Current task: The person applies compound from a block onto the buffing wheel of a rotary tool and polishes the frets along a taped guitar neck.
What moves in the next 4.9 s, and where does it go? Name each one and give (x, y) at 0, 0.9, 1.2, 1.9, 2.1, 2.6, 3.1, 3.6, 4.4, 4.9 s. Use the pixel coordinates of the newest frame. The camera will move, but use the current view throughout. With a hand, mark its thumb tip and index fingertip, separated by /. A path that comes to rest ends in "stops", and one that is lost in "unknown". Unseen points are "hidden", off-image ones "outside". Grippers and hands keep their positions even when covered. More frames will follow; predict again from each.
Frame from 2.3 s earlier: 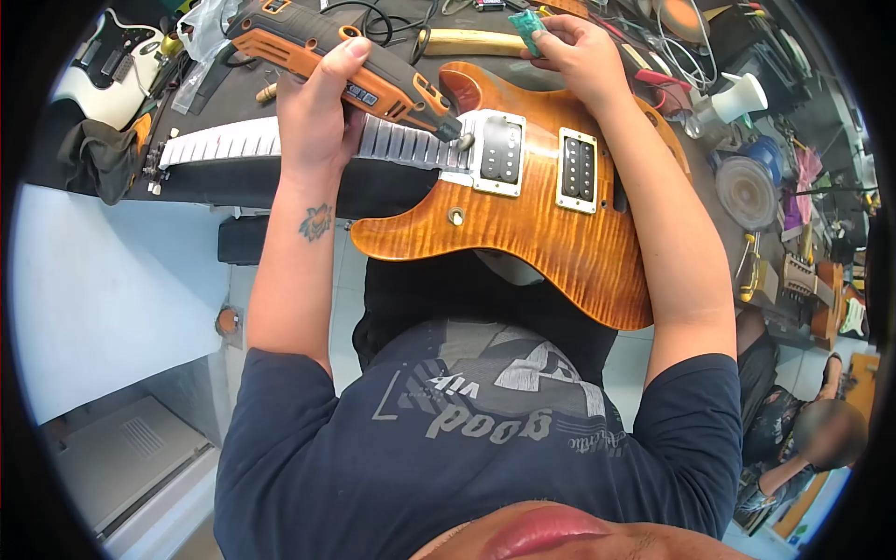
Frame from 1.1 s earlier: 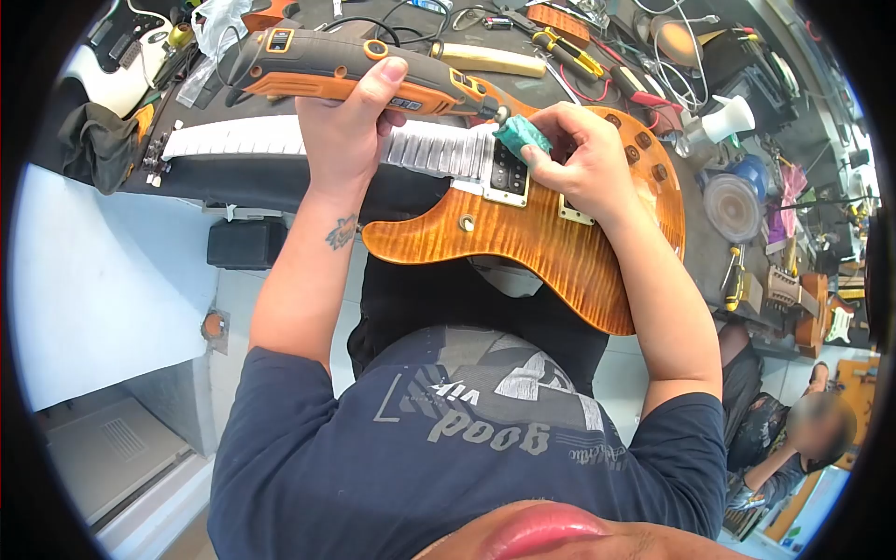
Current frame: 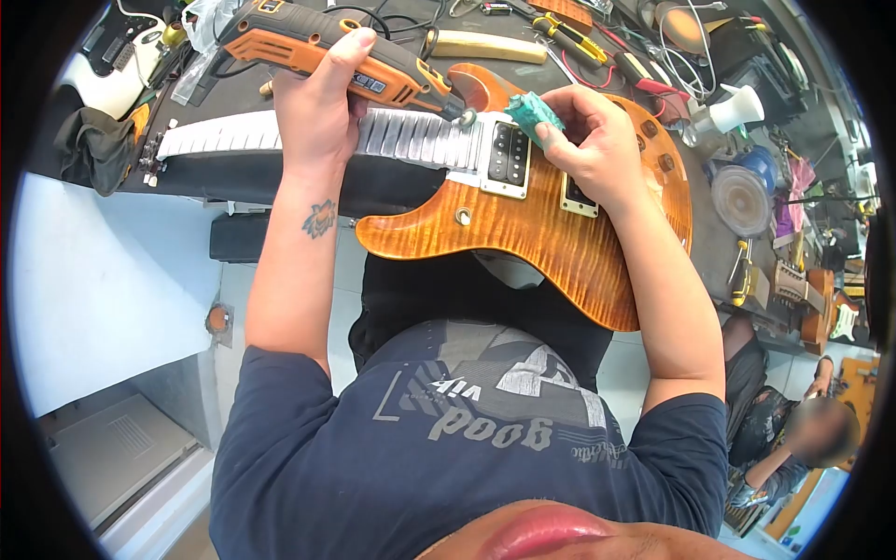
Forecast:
left hand: (362, 39)/(353, 30) (366, 38)/(360, 27) (371, 31)/(367, 30) (362, 45)/(362, 37) (361, 48)/(362, 35) (365, 43)/(365, 38) (344, 27)/(343, 26) (352, 25)/(355, 30) (335, 43)/(340, 40) (345, 43)/(345, 33)

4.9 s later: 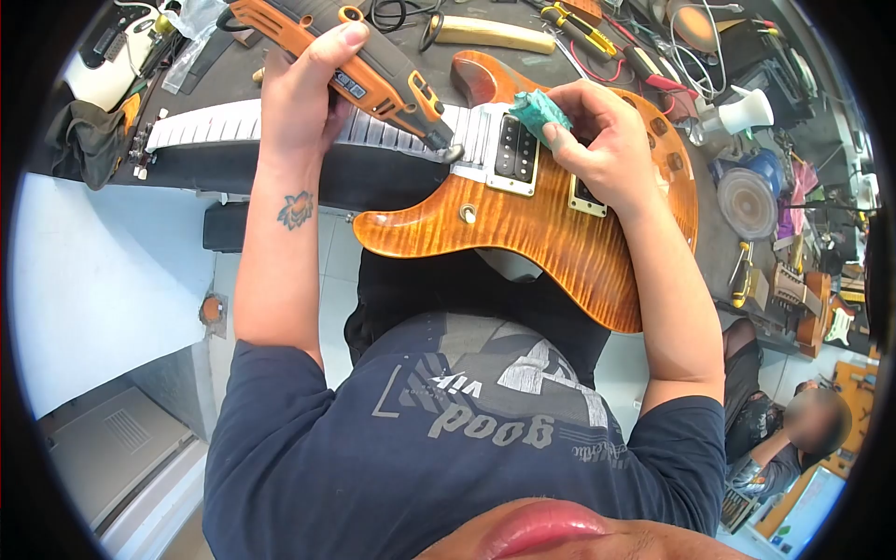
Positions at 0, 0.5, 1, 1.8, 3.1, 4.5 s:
orange and gray rotary tool: (340, 59) (336, 41) (325, 46) (329, 50) (321, 45) (323, 61)
green polishing compound block: (539, 113) (539, 115) (515, 108) (516, 110) (525, 106) (525, 108)
left hand: (343, 25)/(344, 15) (344, 20)/(343, 19) (334, 26)/(334, 14) (347, 30)/(345, 17) (330, 16)/(333, 14) (321, 30)/(327, 14)
right hand: (546, 131)/(545, 107) (545, 132)/(545, 107) (521, 130)/(528, 100) (517, 128)/(527, 104) (529, 123)/(534, 104) (530, 126)/(534, 104)

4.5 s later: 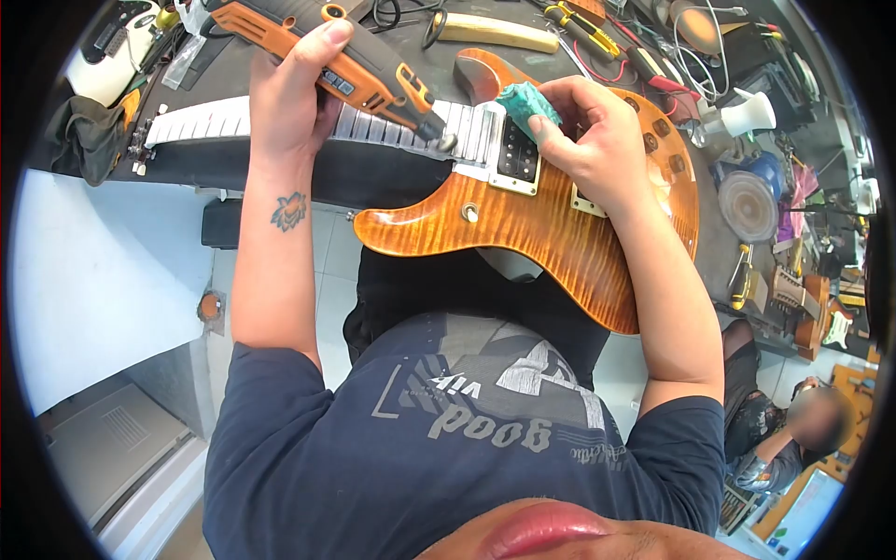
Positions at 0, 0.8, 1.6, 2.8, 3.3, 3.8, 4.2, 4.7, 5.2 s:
orange and gray rotary tool: (325, 56) (325, 46) (336, 40) (307, 43) (308, 50) (306, 56) (313, 62) (305, 36) (294, 43)
green polishing compound block: (528, 106) (528, 107) (526, 107) (526, 110) (525, 112) (522, 113) (522, 113) (522, 113) (490, 74)
left hand: (323, 25)/(329, 10) (324, 10)/(331, 11) (350, 11)/(349, 16) (309, 13)/(314, 22) (316, 8)/(318, 14) (307, 28)/(310, 16) (306, 32)/(311, 19) (308, 8)/(318, 24) (301, 12)/(305, 14)
right hand: (533, 125)/(537, 103) (532, 127)/(536, 103) (531, 128)/(535, 104) (531, 131)/(535, 106) (531, 132)/(534, 105) (529, 133)/(534, 106) (530, 133)/(535, 107) (529, 134)/(531, 108) (496, 86)/(505, 68)

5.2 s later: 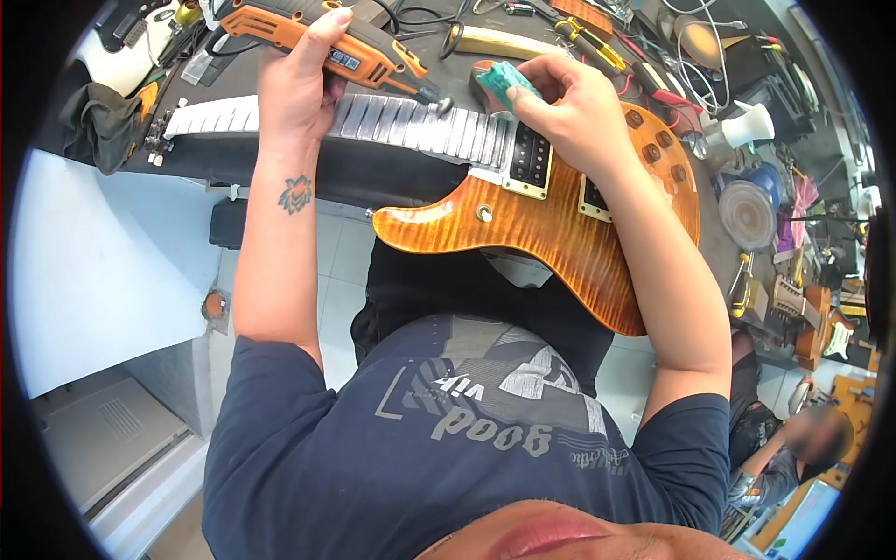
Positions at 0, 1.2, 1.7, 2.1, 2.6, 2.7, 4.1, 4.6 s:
orange and gray rotary tool: (323, 46) (323, 67) (318, 59) (317, 57) (314, 59) (311, 57) (314, 49) (314, 48)
green polishing compound block: (505, 85) (501, 93) (501, 94) (491, 104) (496, 96) stops
left hand: (332, 17)/(334, 19) (326, 13)/(329, 13) (315, 24)/(318, 20) (314, 41)/(315, 31) (311, 41)/(312, 30) (302, 40)/(306, 30) (315, 21)/(316, 24) (314, 19)/(315, 20)
right hand: (511, 97)/(519, 80) (504, 104)/(509, 87) (503, 106)/(509, 88) (493, 121)/(503, 98) (496, 112)/(506, 92) (496, 113)/(507, 92) (501, 107)/(508, 92) (504, 109)/(510, 92)

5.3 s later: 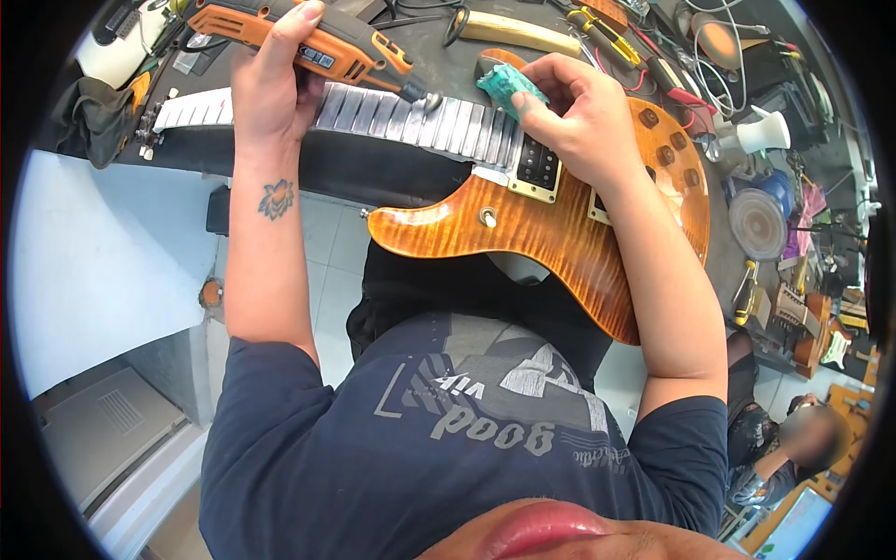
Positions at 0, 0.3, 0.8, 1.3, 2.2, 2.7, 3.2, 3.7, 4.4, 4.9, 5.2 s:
orange and gray rotary tool: (300, 41) (300, 54) (296, 52) (302, 39) (317, 34) (311, 42) (311, 55) (325, 33) (291, 35) stops
left hand: (296, 7)/(302, 8) (295, 24)/(307, 23) (289, 7)/(309, 10) (298, 11)/(308, 14) (322, 5)/(329, 26) (316, 12)/(322, 16) (300, 29)/(308, 23) (327, 4)/(334, 23) (287, 4)/(302, 25) (277, 13)/(295, 29) (286, 6)/(302, 23)

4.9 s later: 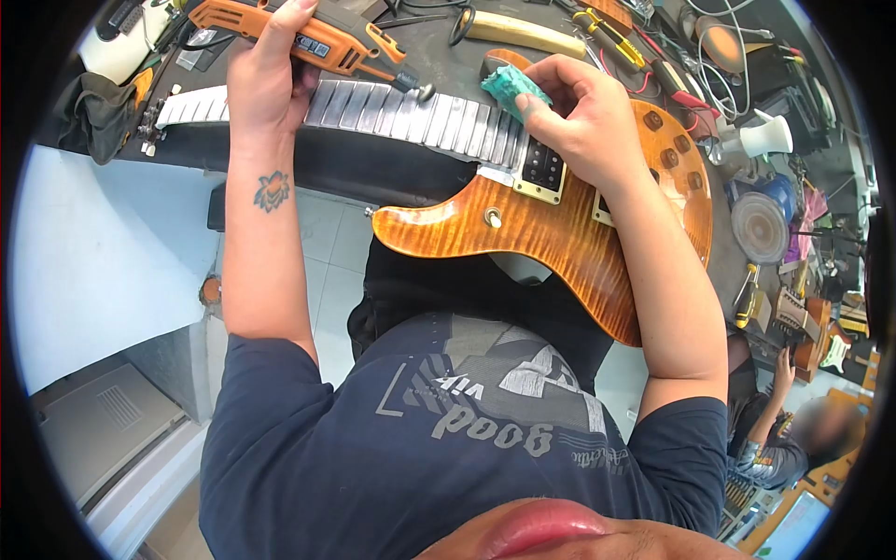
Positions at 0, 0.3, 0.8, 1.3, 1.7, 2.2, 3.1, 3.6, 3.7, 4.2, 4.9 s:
orange and gray rotary tool: (295, 35) (297, 32) (296, 35) (294, 43) (292, 43) (294, 50) (286, 36) (296, 46) (295, 45) (299, 43) (263, 39)
green polishing compound block: (515, 91) (515, 91) (515, 91) (514, 91) (515, 92) (515, 91) (493, 85) (486, 85) (486, 85) (487, 85) (496, 83)
left hand: (282, 10)/(300, 26) (292, 3)/(308, 20) (266, 30)/(288, 40) (288, 6)/(300, 17) (281, 19)/(298, 31) (283, 22)/(304, 30) (289, 16)/(289, 7) (308, 34)/(304, 20) (309, 35)/(305, 22) (305, 40)/(312, 19) (258, 12)/(266, 15)
right hand: (518, 106)/(525, 86) (517, 106)/(525, 88) (518, 106)/(523, 90) (517, 106)/(523, 89) (520, 108)/(526, 90) (522, 104)/(524, 86) (498, 94)/(502, 82) (492, 94)/(493, 81) (492, 93)/(493, 81) (494, 93)/(495, 82) (502, 86)/(503, 78)

